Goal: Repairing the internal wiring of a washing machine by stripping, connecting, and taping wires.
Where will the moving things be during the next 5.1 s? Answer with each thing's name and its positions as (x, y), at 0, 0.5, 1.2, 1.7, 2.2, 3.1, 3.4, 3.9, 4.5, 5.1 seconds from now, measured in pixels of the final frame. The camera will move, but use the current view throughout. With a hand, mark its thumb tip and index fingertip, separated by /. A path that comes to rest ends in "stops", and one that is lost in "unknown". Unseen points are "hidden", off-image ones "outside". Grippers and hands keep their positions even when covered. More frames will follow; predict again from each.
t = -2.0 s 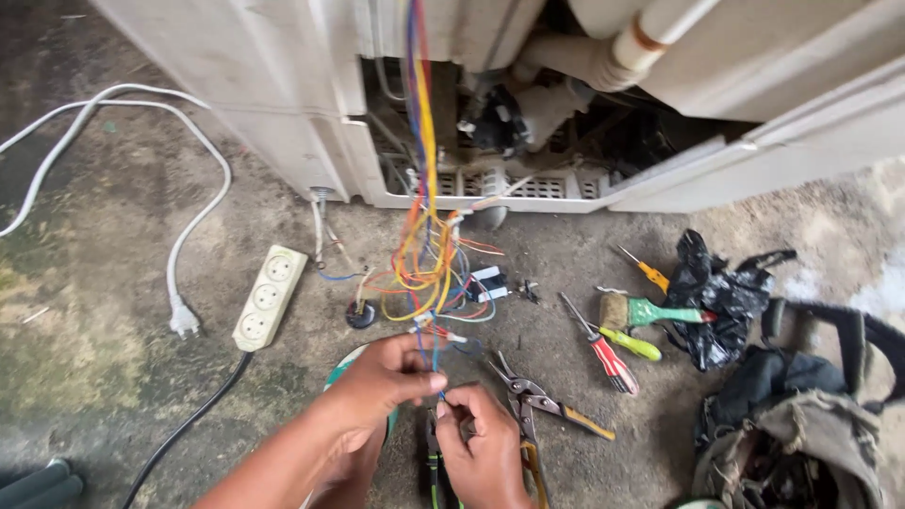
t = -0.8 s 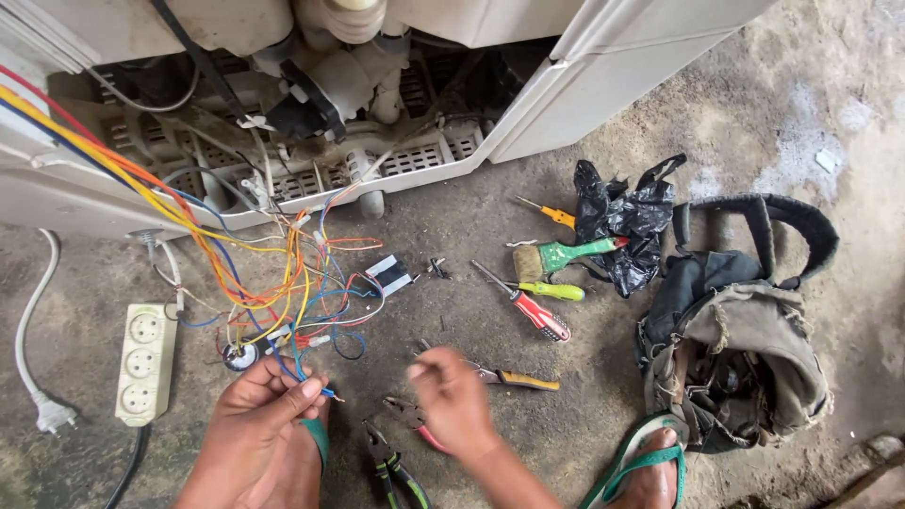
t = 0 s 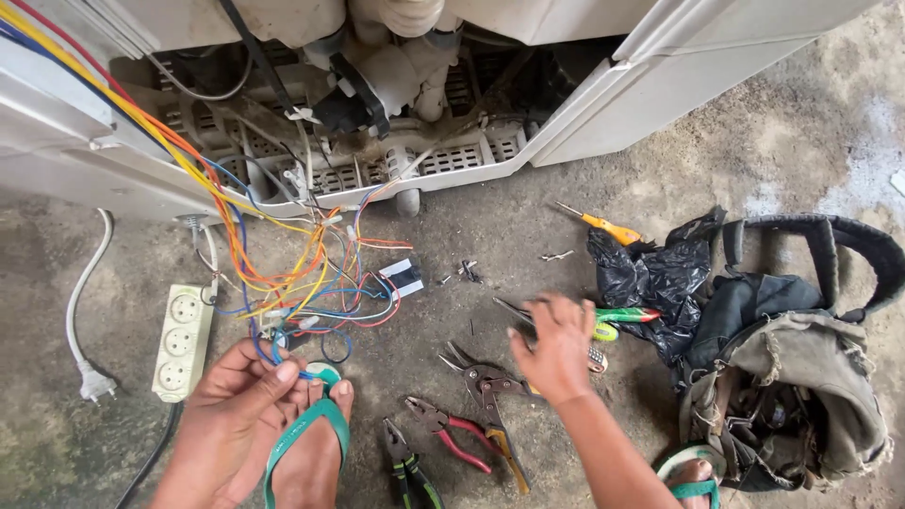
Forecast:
bundle of coloured wires with blue ends: (283, 290) (278, 291) (284, 303) (283, 303) (295, 296) (238, 259) (247, 261) (287, 292) (289, 292) (297, 290)
black capacitor with white tape: (400, 279) (400, 279) (400, 279) (400, 279) (400, 279) (414, 248) (461, 230) (363, 287) (373, 283) (373, 283)
yellow-handled tin snips: (489, 390) (489, 390) (489, 390) (489, 390) (489, 390) (489, 390) (489, 390) (489, 390) (499, 377) (462, 446)
green-handled paintbrush: (611, 315) (581, 316) (616, 321) (681, 328) (570, 346) stops
red and white screwdriver: (591, 359) (591, 359) (551, 335) (650, 337) (563, 371) stops
black plastic bag: (655, 280) (655, 280) (655, 280) (620, 304) (624, 310) (666, 295) stops
left hand: (293, 371)/(282, 365) (285, 370)/(275, 361) (304, 385)/(290, 381) (304, 389)/(292, 386) (308, 391)/(287, 394) (234, 326)/(215, 325) (275, 318)/(247, 325) (321, 367)/(291, 385) (312, 373)/(287, 389) (331, 374)/(315, 377)
right hand: (513, 330)/(522, 307) (463, 327)/(455, 316) (552, 344)/(555, 317) (654, 331)/(673, 304) (588, 318)/(625, 277) (418, 262)/(418, 231) (445, 256)/(467, 215) (367, 343)/(371, 293) (493, 376)/(507, 356) (459, 449)/(462, 421)

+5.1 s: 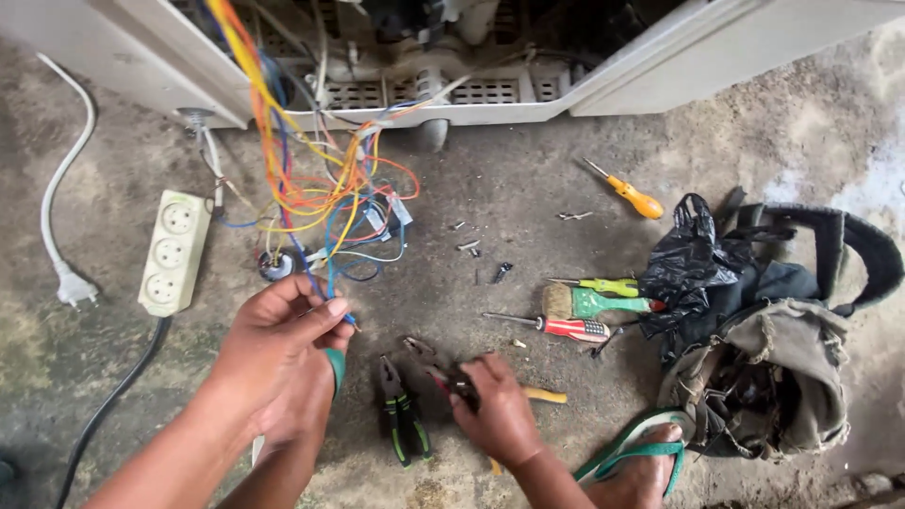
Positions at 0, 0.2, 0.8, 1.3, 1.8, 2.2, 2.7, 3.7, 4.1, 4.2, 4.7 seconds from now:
bundle of coloured wires with blue ends: (314, 212) (318, 211) (335, 221) (332, 207) (336, 209) (329, 201) (326, 197) (316, 196) stops
yellow-handled tin snips: (470, 392) (474, 416) stops
small white wire cap: (519, 344) (519, 344) (465, 363) (430, 380) (388, 352) (386, 340) (386, 332) (376, 325) (371, 320) (375, 321) (389, 317)
left hand: (344, 306)/(327, 307) (350, 309)/(337, 306) (374, 320)/(351, 323) (376, 325)/(347, 327) (377, 326)/(351, 327) (374, 318)/(346, 322) (369, 311)/(341, 316) (358, 306)/(327, 320) (354, 304)/(323, 320) (360, 309)/(328, 323) (358, 332)/(330, 343)
right hand: (456, 395)/(461, 368) (505, 366)/(502, 357) (463, 368)/(466, 360) (426, 381)/(431, 375) (396, 362)/(405, 364) (394, 354)/(401, 356) (389, 339)/(396, 331) (384, 326)/(370, 336) (374, 329)/(367, 328) (379, 328)/(369, 333) (394, 323)/(378, 329)

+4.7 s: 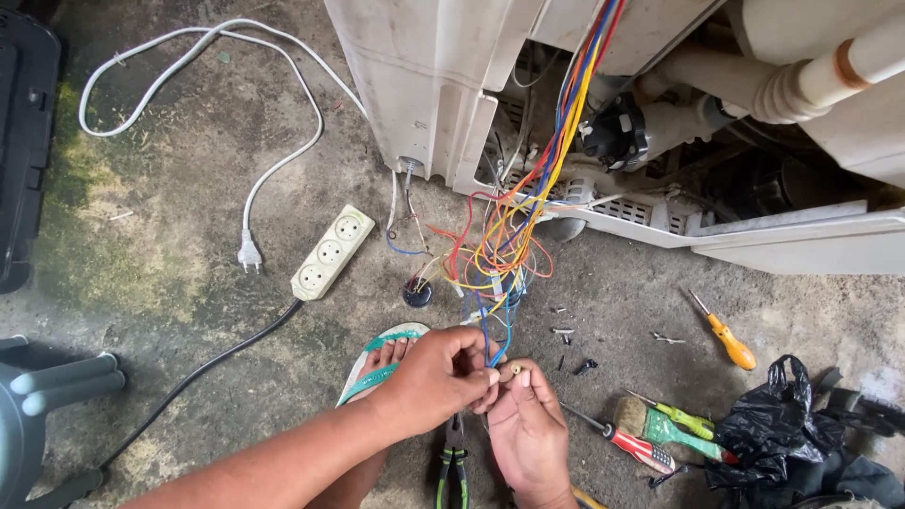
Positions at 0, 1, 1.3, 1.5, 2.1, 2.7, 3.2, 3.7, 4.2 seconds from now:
green and black pliers: (454, 461) (461, 454) (483, 443) (481, 425) (484, 418) stops
small white wire cap: (516, 370) (497, 370) (495, 371) (496, 368) (491, 356) stops
right hand: (520, 377)/(505, 377) (440, 492)/(466, 459) (460, 483)/(466, 444) (465, 465)/(462, 448) (469, 458)/(468, 445) (478, 458)/(475, 444) (492, 453)/(481, 448) (488, 451)/(485, 449) (477, 448)/(474, 412)

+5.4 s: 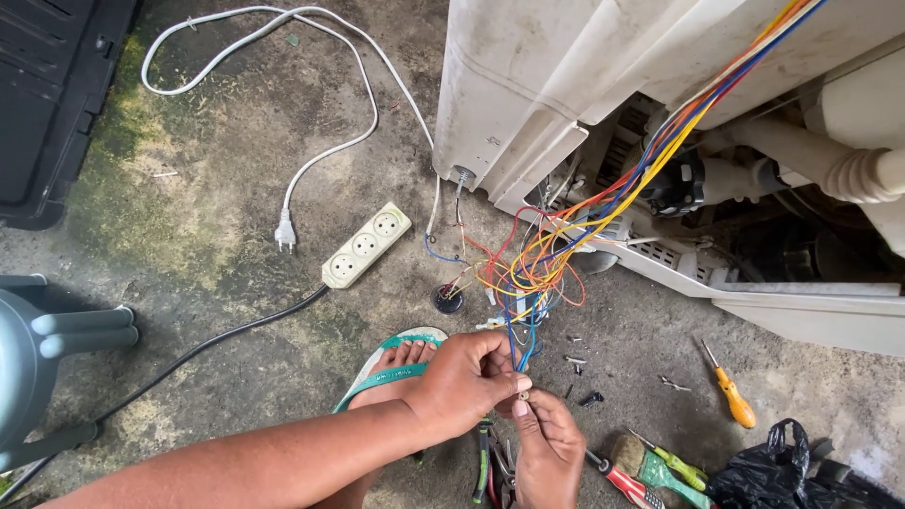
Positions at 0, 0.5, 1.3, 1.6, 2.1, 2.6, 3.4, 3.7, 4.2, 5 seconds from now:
left hand: (529, 380)/(503, 380) (534, 380)/(512, 379) (520, 366)/(489, 368) (519, 362)/(489, 366) (526, 378)/(501, 378) (531, 380)/(508, 378) (533, 390)/(505, 387) (530, 383)/(502, 380) (526, 377)/(503, 377) (522, 388)/(508, 389)
right hand: (518, 404)/(523, 391) (513, 401)/(522, 393) (514, 401)/(543, 394) (517, 397)/(520, 379) (533, 392)/(523, 411) (522, 408)/(543, 393) (522, 406)/(535, 383) (533, 399)/(550, 386) (542, 396)/(541, 382) (547, 380)/(530, 414)

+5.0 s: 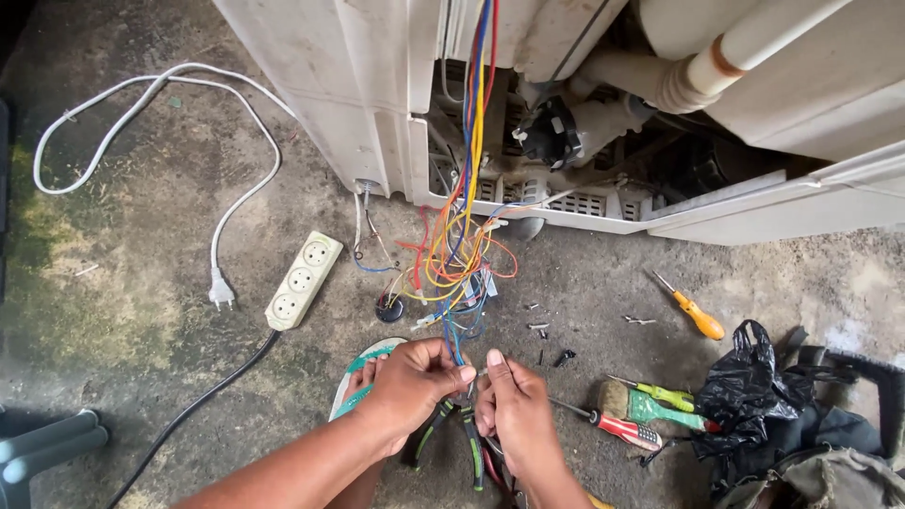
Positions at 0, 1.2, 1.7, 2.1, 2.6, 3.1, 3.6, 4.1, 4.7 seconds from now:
black capacitor with white tape: (479, 286) (479, 286) (479, 286) (479, 286) (479, 286) (479, 286) (479, 286) (478, 292) (504, 402)
green and black pliers: (452, 424) (455, 430) (469, 416) (467, 408) (464, 402) (464, 405) (458, 434) (438, 445) (438, 445)
small white wire cap: (472, 382) (459, 360) (452, 357) (453, 350) (445, 350) (442, 353) (438, 356) (452, 355) (399, 325)
left hand: (472, 370)/(456, 376) (454, 353)/(432, 357) (449, 350)/(424, 355) (446, 347)/(422, 348) (445, 346)/(420, 353) (442, 347)/(417, 356) (439, 346)/(430, 345) (440, 355)/(447, 334) (452, 401)/(457, 379)
right hand: (490, 356)/(483, 393) (449, 442)/(470, 425) (483, 455)/(471, 439) (454, 446)/(456, 399) (454, 436)/(451, 416) (449, 431)/(448, 433) (449, 460)/(460, 454) (476, 319)/(495, 276) (493, 424)/(507, 392)

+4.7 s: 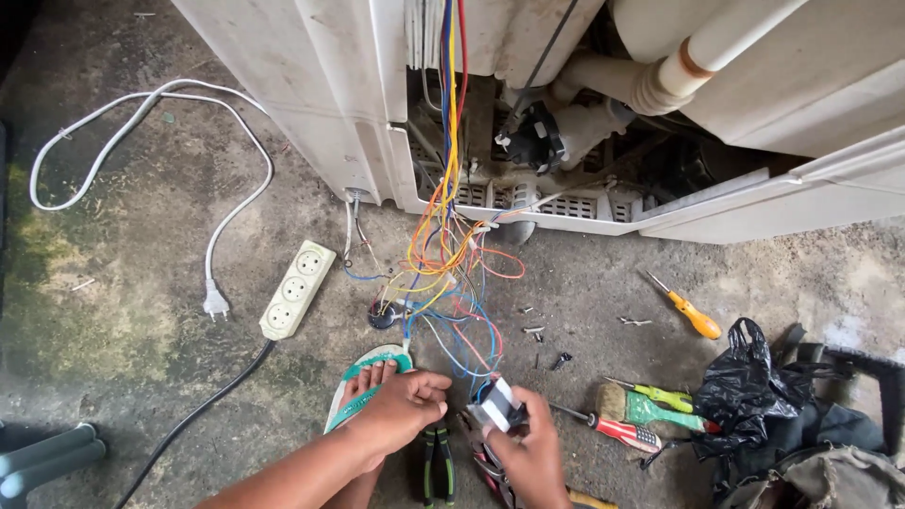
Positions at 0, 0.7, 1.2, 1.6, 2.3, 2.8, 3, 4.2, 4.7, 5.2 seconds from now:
black capacitor with white tape: (499, 407) (463, 431) (461, 438) (461, 430) (473, 421) (474, 431) (478, 431) (469, 419) (478, 417) (467, 417)
left hand: (445, 407)/(451, 384) (441, 379)/(457, 344) (454, 401)/(457, 379) (450, 401)/(457, 357) (437, 376)/(449, 353) (438, 380)/(440, 389) (438, 391)/(445, 389) (449, 393)/(443, 394) (444, 384)/(432, 397) (436, 371)/(416, 387)
right hand: (487, 429)/(501, 397) (467, 459)/(467, 407) (473, 464)/(465, 407) (479, 457)/(466, 396) (490, 450)/(479, 394) (490, 460)/(481, 404) (493, 460)/(486, 404) (472, 447)/(482, 402) (484, 444)/(491, 397) (472, 441)/(485, 399)

